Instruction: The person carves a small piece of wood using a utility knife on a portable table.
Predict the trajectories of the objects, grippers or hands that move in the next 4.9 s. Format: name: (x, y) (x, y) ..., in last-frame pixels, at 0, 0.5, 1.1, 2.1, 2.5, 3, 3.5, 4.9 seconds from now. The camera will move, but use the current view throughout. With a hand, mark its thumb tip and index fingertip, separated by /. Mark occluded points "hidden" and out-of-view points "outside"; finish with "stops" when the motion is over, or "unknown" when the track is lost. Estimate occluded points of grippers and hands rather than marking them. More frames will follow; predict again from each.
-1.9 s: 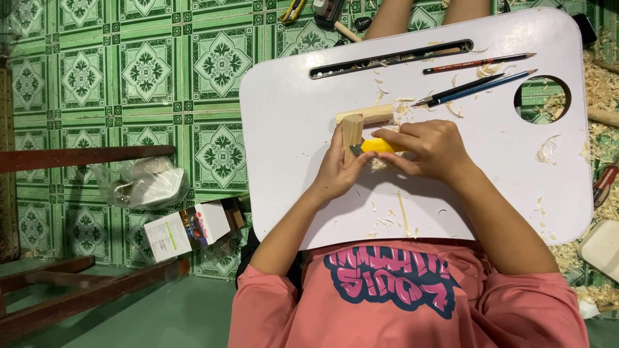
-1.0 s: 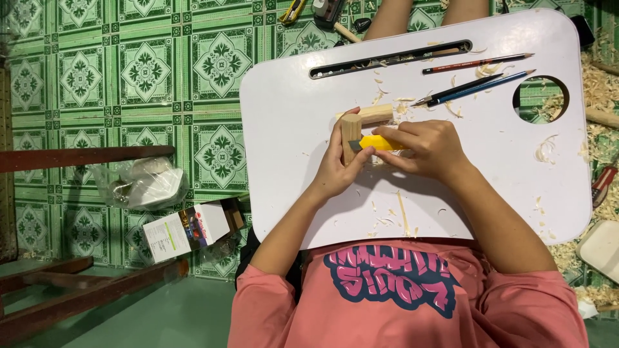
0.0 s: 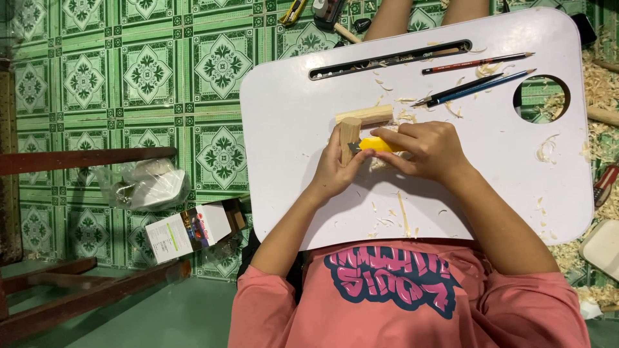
yellow utility knife: (377, 145) (376, 140) (376, 138) (378, 139) (396, 116) (381, 131) (478, 87) (385, 136)
left hand: (370, 153)/(357, 121) (366, 146)/(353, 121) (366, 144)/(348, 122) (370, 143)/(356, 123) (355, 137)/(352, 116) (353, 137)/(341, 104) (353, 137)/(341, 105) (367, 145)/(352, 108)
right hand: (378, 150)/(380, 133) (375, 145)/(376, 127) (373, 144)/(376, 126) (375, 145)/(378, 127) (401, 127)/(395, 101) (379, 139)/(380, 116) (452, 86)/(468, 71) (383, 145)/(378, 122)

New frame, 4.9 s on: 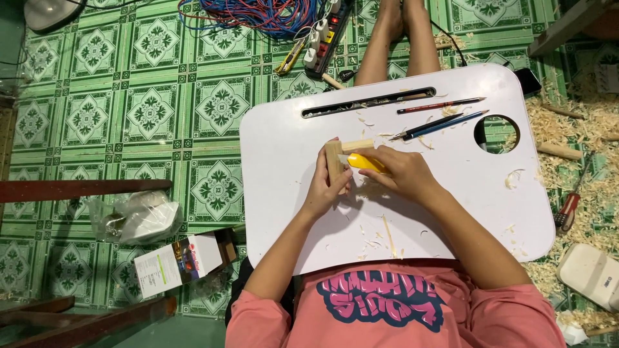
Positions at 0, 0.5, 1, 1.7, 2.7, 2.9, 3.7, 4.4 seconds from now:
left hand: (349, 170)/(335, 139) (350, 169)/(335, 143) (359, 176)/(347, 146) (357, 176)/(346, 148) (357, 174)/(346, 142) (357, 174)/(348, 148) (357, 170)/(342, 137) (358, 170)/(340, 146)
right hand: (363, 170)/(358, 150) (362, 177)/(359, 161) (361, 176)/(359, 162) (361, 174)/(360, 160) (363, 173)/(364, 161) (364, 171)/(364, 158) (363, 175)/(364, 161) (368, 166)/(368, 150)

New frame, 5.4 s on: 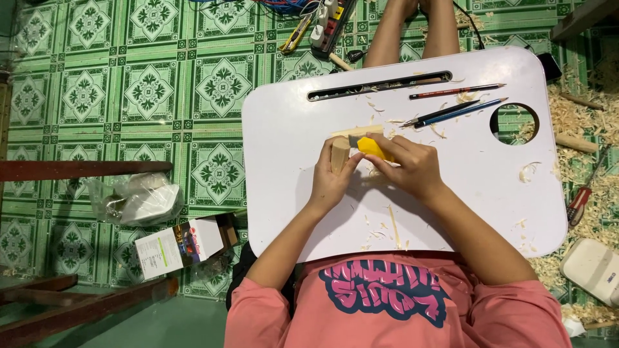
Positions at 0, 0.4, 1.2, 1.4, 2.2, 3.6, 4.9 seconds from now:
small wooden stick: (339, 156) (343, 153) (340, 155) (342, 155) (342, 155) (353, 159) (342, 155)
yellow utility knife: (373, 148) (372, 162) (371, 159) (370, 160) (372, 157) (411, 315) (371, 155)
left hand: (361, 155)/(347, 137) (363, 163)/(345, 118) (360, 163)/(346, 126) (361, 166)/(349, 129) (362, 164)/(348, 128) (366, 160)/(364, 139) (360, 164)/(354, 133)
right hand: (369, 156)/(369, 136) (370, 168)/(371, 153) (370, 165)/(371, 150) (371, 165)/(371, 150) (371, 164)/(371, 149) (402, 311)/(369, 304) (368, 163)/(369, 147)

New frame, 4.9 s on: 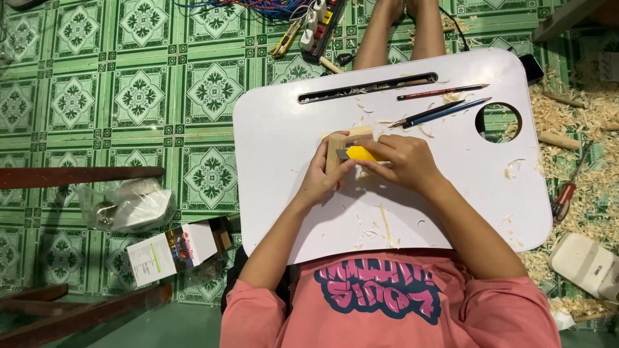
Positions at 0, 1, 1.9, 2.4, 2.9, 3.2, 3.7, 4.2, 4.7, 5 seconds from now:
yellow utility knife: (363, 154) (362, 154) (362, 157) (369, 152) (365, 162) (363, 163) (365, 157) (366, 162) (376, 146) (378, 145)
left hand: (352, 163)/(345, 132) (355, 161)/(346, 134) (357, 165)/(352, 143) (326, 146)/(342, 134) (349, 163)/(341, 129) (356, 170)/(344, 127) (355, 168)/(343, 134) (357, 168)/(340, 121) (335, 153)/(346, 139) (333, 151)/(336, 132)
right hand: (360, 161)/(361, 146) (360, 160)/(360, 142) (363, 163)/(362, 148) (363, 160)/(366, 144) (364, 167)/(364, 154) (365, 166)/(363, 152) (364, 162)/(365, 148) (367, 166)/(366, 152) (371, 153)/(373, 137) (372, 152)/(377, 135)

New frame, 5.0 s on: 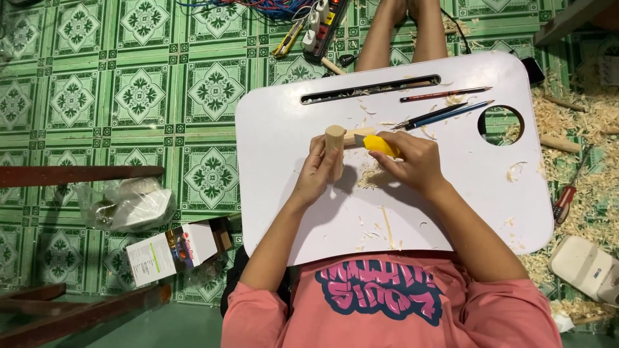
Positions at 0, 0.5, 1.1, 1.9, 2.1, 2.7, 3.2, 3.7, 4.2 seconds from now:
yellow utility knife: (379, 146) (365, 163) (365, 155) (366, 153) (368, 157) (367, 163) (374, 145) (366, 161) (364, 157)
left hand: (334, 152)/(337, 132) (354, 174)/(337, 133) (355, 160)/(344, 134) (354, 158)/(344, 133) (356, 169)/(336, 129) (354, 173)/(340, 133) (354, 161)/(345, 134) (354, 171)/(340, 135) (353, 168)/(337, 130)
right hand: (373, 153)/(378, 136) (365, 167)/(369, 153) (363, 160)/(366, 146) (363, 160)/(364, 144) (364, 165)/(368, 150) (369, 167)/(368, 152) (368, 152)/(371, 134) (367, 166)/(366, 152) (363, 163)/(364, 147)

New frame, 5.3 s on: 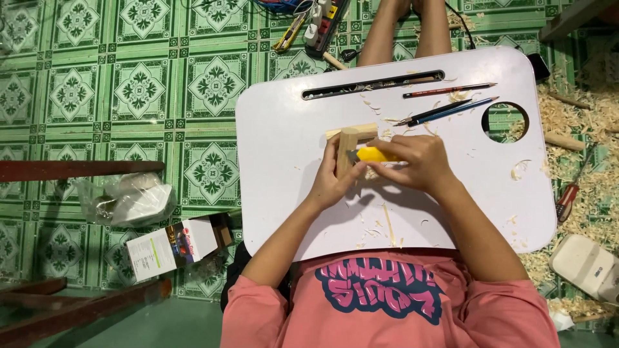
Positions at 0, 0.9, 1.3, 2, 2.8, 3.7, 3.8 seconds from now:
yellow utility knife: (373, 155) (371, 156) (371, 155) (371, 156) (393, 136) (377, 147) (371, 157)
left hand: (363, 166)/(347, 134) (362, 162)/(352, 129) (358, 164)/(347, 135) (363, 161)/(352, 130) (348, 150)/(339, 126) (350, 159)/(344, 126) (354, 165)/(339, 124)
right hand: (369, 162)/(375, 146) (370, 161)/(371, 147) (370, 160)/(370, 145) (367, 160)/(370, 146) (373, 148)/(378, 130) (376, 152)/(377, 139) (369, 164)/(372, 147)

